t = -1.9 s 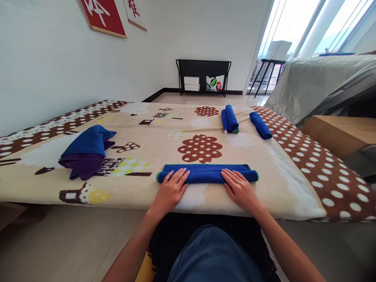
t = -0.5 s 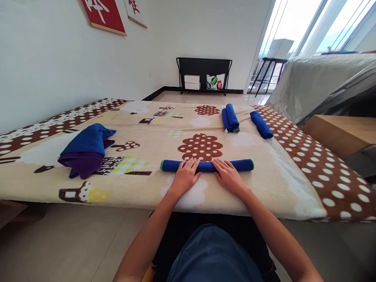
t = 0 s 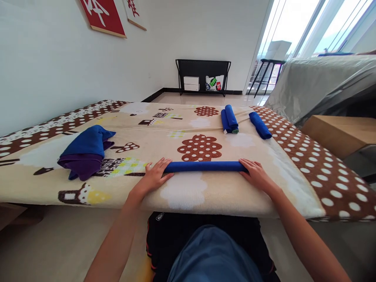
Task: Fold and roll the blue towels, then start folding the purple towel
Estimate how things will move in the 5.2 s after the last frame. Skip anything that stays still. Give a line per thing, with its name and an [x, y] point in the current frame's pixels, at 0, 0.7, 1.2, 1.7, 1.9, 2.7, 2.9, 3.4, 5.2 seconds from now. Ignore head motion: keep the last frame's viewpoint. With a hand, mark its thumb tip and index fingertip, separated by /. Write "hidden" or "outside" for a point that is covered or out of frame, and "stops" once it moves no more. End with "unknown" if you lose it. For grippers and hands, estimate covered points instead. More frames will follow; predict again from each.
blue towel with green trim: [206, 166] [206, 163] [209, 152] [225, 115] [225, 109] [236, 109] [246, 107] [281, 101] [250, 117]
left hand: [172, 173]/[173, 162] [172, 167]/[174, 161] [169, 164]/[172, 159] [219, 178]/[221, 171] unknown
right hand: [242, 171]/[238, 161] [241, 166]/[236, 160] [245, 146]/[243, 142] outside/[243, 38] [226, 11]/[230, 52] [246, 25]/[246, 41] outside/[272, 29] [306, 54]/[312, 38] [260, 135]/[255, 132]

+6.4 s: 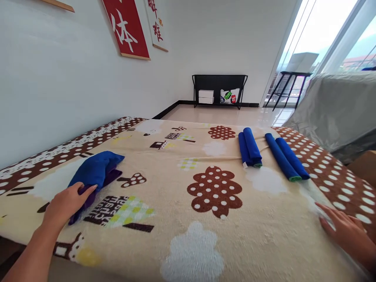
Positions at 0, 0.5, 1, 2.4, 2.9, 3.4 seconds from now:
plain blue towel: [95, 169] [102, 168] [114, 137] [220, 210] [228, 240] [223, 200]
left hand: [102, 187]/[83, 191] [91, 181]/[90, 180] [91, 119]/[84, 114] [215, 249]/[208, 261] unknown

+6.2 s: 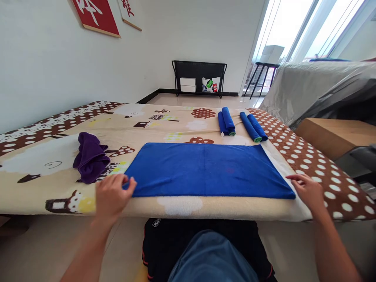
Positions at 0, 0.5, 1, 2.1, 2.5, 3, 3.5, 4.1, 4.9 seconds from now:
left hand: [133, 180]/[130, 183] [203, 178]/[204, 166] [139, 179]/[136, 170] [186, 154]/[185, 147] [184, 149]/[182, 143] [179, 148]/[178, 141] [188, 149]/[187, 143] [153, 148]/[148, 144] [204, 152]/[205, 145]
right hand: [287, 180]/[283, 179] [211, 179]/[207, 168] [269, 182]/[267, 173] [223, 153]/[222, 149] [229, 149]/[227, 146] [232, 148]/[233, 144] [223, 151]/[220, 146] [259, 151]/[257, 148] [206, 153]/[203, 147]

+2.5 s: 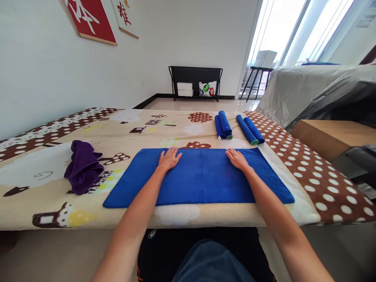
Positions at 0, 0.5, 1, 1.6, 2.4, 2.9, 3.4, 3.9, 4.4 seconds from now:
left hand: [181, 154]/[178, 148] [176, 154]/[174, 147] [185, 155]/[184, 149] [149, 154]/[144, 150] [201, 157]/[202, 150] [201, 158]/[201, 150] [199, 158]/[198, 150] [194, 157]/[195, 151] [149, 157]/[147, 152]
right hand: [226, 153]/[224, 150] [229, 152]/[230, 148] [220, 155]/[217, 150] [256, 154]/[254, 151] [203, 158]/[200, 151] [203, 158]/[201, 151] [208, 157]/[206, 150] [211, 157]/[208, 151] [252, 156]/[249, 151]

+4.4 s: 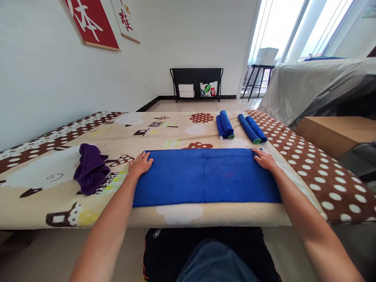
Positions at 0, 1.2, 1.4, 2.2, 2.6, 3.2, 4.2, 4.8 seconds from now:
left hand: [152, 158]/[150, 153] [153, 157]/[151, 152] [158, 156]/[157, 150] [145, 173]/[146, 164] [173, 175]/[176, 163] [152, 188]/[154, 176] [203, 191]/[206, 176] [126, 204]/[127, 189]
right hand: [255, 155]/[251, 150] [259, 155]/[257, 149] [257, 154]/[256, 148] [258, 165]/[254, 158] [240, 169]/[238, 159] [261, 184]/[256, 173] [209, 192]/[202, 180] [287, 200]/[280, 184]

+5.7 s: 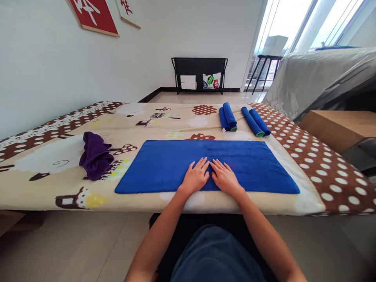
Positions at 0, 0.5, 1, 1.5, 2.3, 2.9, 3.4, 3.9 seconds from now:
plain blue towel: [206, 165] [206, 165] [206, 165] [206, 165] [206, 165] [206, 165] [207, 164] [201, 156]
left hand: [205, 172]/[208, 161] [142, 177]/[139, 167] [200, 152]/[201, 145] [147, 144]/[149, 140] [205, 141]/[207, 140] [207, 140]/[206, 140] [206, 135]/[206, 137] [197, 109]/[196, 110]
right hand: [215, 172]/[211, 162] [275, 175]/[277, 166] [215, 155]/[214, 149] [262, 152]/[261, 147] [205, 211]/[200, 201] [212, 191]/[206, 187] [211, 193]/[206, 189] [244, 161]/[240, 156]

